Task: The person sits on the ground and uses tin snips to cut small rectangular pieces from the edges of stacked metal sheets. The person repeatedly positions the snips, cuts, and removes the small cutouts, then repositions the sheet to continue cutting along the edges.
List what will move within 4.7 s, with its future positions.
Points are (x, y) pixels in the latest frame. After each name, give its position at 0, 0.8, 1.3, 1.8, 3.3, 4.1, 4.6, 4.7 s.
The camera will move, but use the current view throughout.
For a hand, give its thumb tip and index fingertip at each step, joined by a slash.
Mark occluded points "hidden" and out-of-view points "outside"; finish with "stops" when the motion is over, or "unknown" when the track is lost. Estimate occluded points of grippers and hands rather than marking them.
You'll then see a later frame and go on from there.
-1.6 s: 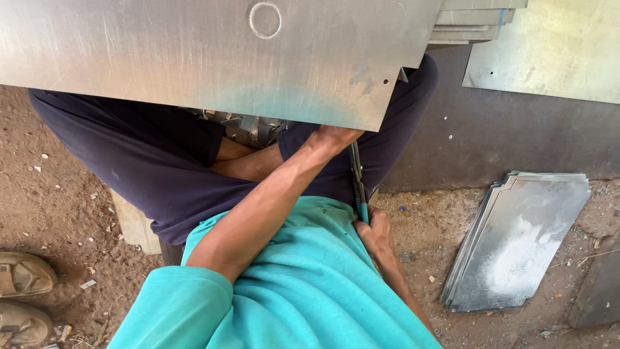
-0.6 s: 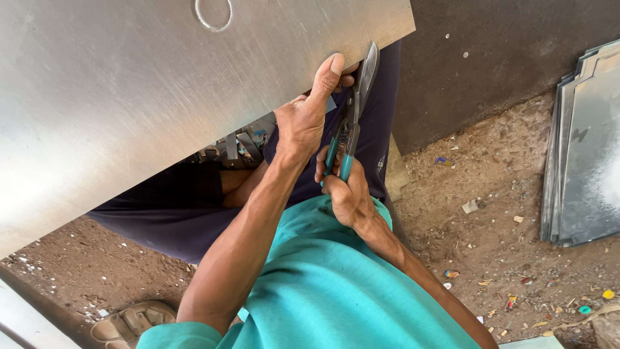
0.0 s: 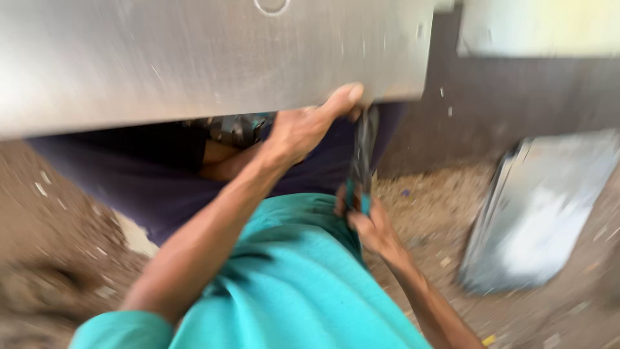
tin snips with teal handles: (361, 165) (291, 150) (280, 145) (336, 151) (376, 160) (332, 118) (311, 125) (316, 124)
large grey metal sheet with ring mark: (213, 56) (161, 73) (172, 74) (187, 66) (172, 71) (192, 65) (154, 85) (151, 89)
small thin metal cutout: hidden (203, 160) (205, 153) (210, 145) hidden hidden hidden hidden
left hand: (352, 97)/(351, 104) (191, 165)/(173, 126) (200, 161)/(193, 131) (204, 148)/(216, 136) (140, 97)/(153, 103) (219, 87)/(241, 86) (289, 76)/(299, 72) (293, 74)/(303, 69)
right hand: (352, 213)/(340, 195) (320, 186)/(309, 167) (311, 176)/(315, 171) (362, 197)/(350, 187) (368, 203)/(360, 196) (356, 162)/(350, 155) (285, 193)/(279, 176) (288, 186)/(284, 173)

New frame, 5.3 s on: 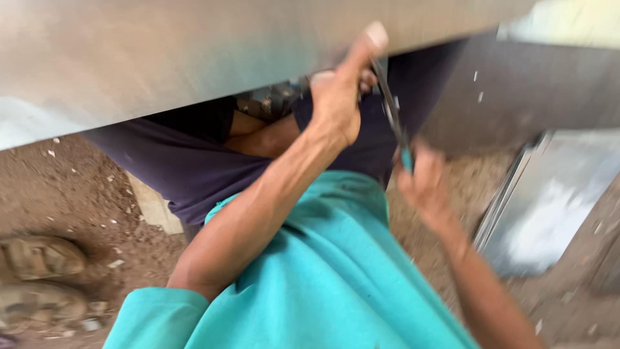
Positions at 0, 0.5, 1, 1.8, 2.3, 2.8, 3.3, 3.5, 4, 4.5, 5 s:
tin snips with teal handles: (394, 118) (383, 123) (392, 147) (232, 107) (267, 97) (315, 84) (367, 169) (357, 171) (361, 177) stops
large grey metal sheet with ring mark: (223, 50) (271, 38) (175, 58) (113, 79) (82, 108) (133, 75) (139, 61) (114, 71) stops
left hand: (367, 48)/(365, 61) (276, 111)/(271, 75) (100, 120)/(122, 107) (129, 115)/(159, 99) (192, 72)/(208, 64) (287, 50)/(296, 41) (309, 47)/(310, 51) (315, 83)/(302, 58) (332, 323)/(368, 303) (318, 345)/outside (229, 248)/(241, 244)
right hand: (406, 166)/(407, 162) (385, 171)/(381, 168) (380, 176)/(373, 171) (301, 140)/(290, 131) (302, 155)/(290, 138) (312, 145)/(313, 144) (387, 199)/(396, 189) (385, 206)/(395, 177) (389, 125)/(393, 111) (400, 97)/(406, 92) (366, 96)/(369, 93)

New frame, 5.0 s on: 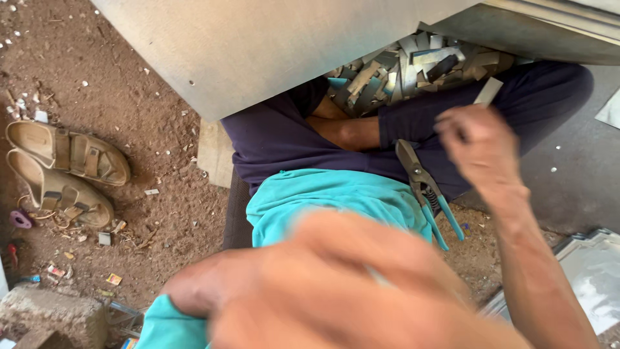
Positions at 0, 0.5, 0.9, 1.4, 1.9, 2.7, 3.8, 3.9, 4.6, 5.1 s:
large grey metal sheet with ring mark: (262, 44) (262, 44) (336, 4) outside outside outside (474, 8) (476, 5) (459, 2) (454, 2)
small dark metal template: hidden hidden hidden hidden hidden (520, 136) (519, 138) (532, 125) (578, 127) (490, 132)
left hand: (353, 234)/(369, 233) (152, 82)/(131, 78) (248, 104)/(241, 101) (364, 88)/(359, 99) (354, 58)/(347, 71) (431, 112)/(424, 122) (453, 120)/(440, 125) (455, 122)/(442, 129) (444, 111)/(427, 125) (448, 106)/(424, 127)
right hand: (444, 123)/(447, 121) (413, 139)/(416, 133) (471, 152)/(480, 147) (482, 129)/(469, 132) (438, 96)/(437, 78) (552, 131)/(571, 113) (550, 117)/(556, 114) (544, 124)/(547, 120) (583, 143)/(575, 128) (496, 151)/(497, 147)

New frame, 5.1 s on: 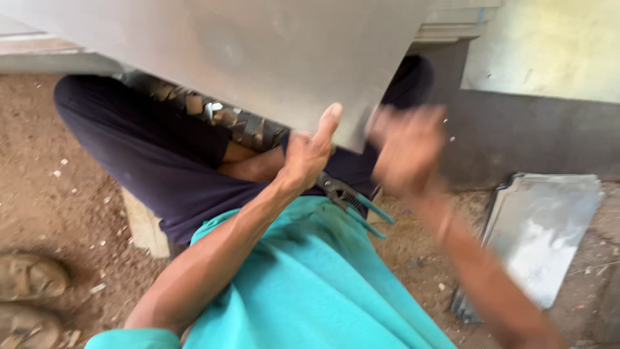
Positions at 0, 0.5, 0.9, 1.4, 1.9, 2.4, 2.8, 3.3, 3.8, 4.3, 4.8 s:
tin snips with teal handles: (344, 197) (343, 202) (406, 204) (406, 175) (387, 191) (289, 173) (234, 166) (247, 162) (258, 140) (295, 150) (276, 150)
large grey metal sheet with ring mark: (252, 56) (264, 69) (306, 85) (314, 92) (317, 90) (197, 67) (188, 70) (203, 71) (230, 39) (210, 27) (175, 48)
small dark metal template: (383, 126) (371, 154) stops
rectangular metal strip cutout: hidden hidden hidden hidden hidden hidden (168, 147) (185, 147) (221, 135) (178, 117) hidden
left hand: (336, 118)/(330, 141) (305, 116)/(307, 116) (399, 136)/(400, 140) (401, 138)/(399, 136) (401, 129)/(397, 127) (173, 153)/(174, 147) (172, 158)/(179, 154) (185, 154)/(194, 156) (230, 147)/(236, 150) (187, 135)/(173, 125) (173, 148)/(185, 153)
right hand: (376, 140)/(374, 137) (372, 241)/(377, 219) (394, 249)/(385, 234) (396, 228)/(384, 211) (372, 230)/(367, 222) (317, 209)/(305, 194) (256, 207)/(252, 188) (271, 193)/(266, 191) (287, 170)/(288, 167) (320, 176)/(322, 175) (312, 177)/(298, 168)

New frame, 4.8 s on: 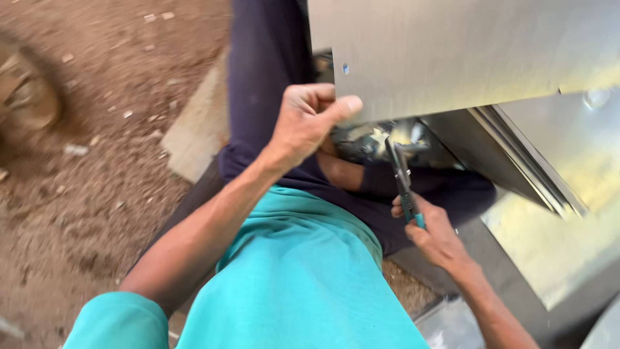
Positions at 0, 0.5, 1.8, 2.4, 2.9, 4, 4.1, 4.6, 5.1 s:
tin snips with teal handles: (403, 182) (393, 140) (467, 248) (474, 246) (412, 225) (431, 172) (426, 171) (400, 177) (420, 177)
large grey metal sheet with ring mark: (455, 50) (425, 54) (487, 143) (473, 143) (432, 114) (414, 109) (415, 110) (402, 113) (418, 112)
left hand: (362, 115)/(354, 122) (334, 103)/(344, 87) (498, 221)/(490, 217) (491, 224)/(484, 221) (405, 157)/(392, 144) (373, 140)/(365, 134) (371, 139)/(356, 130) (381, 143)/(380, 138) (377, 142)/(378, 142)
right hand: (411, 228)/(400, 207) (420, 183)/(406, 169) (417, 267)/(421, 239) (418, 258)/(415, 247) (412, 259)/(408, 252) (447, 211)/(442, 207) (434, 214)/(430, 209) (390, 220)/(385, 215) (439, 217)/(432, 210)

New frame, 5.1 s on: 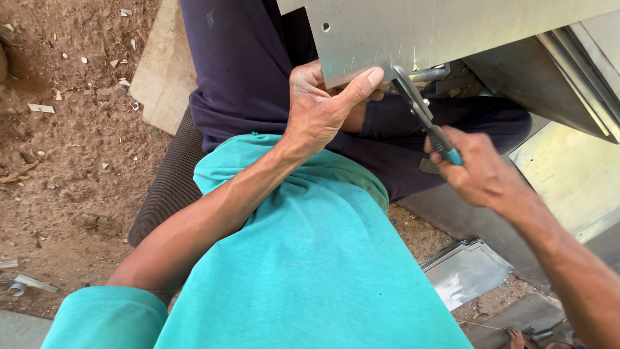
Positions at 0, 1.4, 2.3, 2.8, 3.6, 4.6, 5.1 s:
tin snips with teal handles: (426, 118) (374, 134) (305, 166) stops
large grey metal sheet with ring mark: (426, 31) (424, 45) outside outside hidden hidden hidden
shiny yellowish metal sheet: (576, 174) (576, 174) (576, 174) (576, 174) (576, 174) (563, 154) (562, 196)
left hand: (373, 76)/(375, 76) (361, 81)/(353, 83) (312, 43)/(312, 57) outside outside (422, 166)/(423, 158) (544, 158)/(494, 151)
right hand: (444, 163)/(436, 156) (384, 180)/(376, 169) (409, 178)/(403, 148) (469, 188)/(479, 176) outside (475, 157)/(471, 155) (511, 274)/(504, 261)

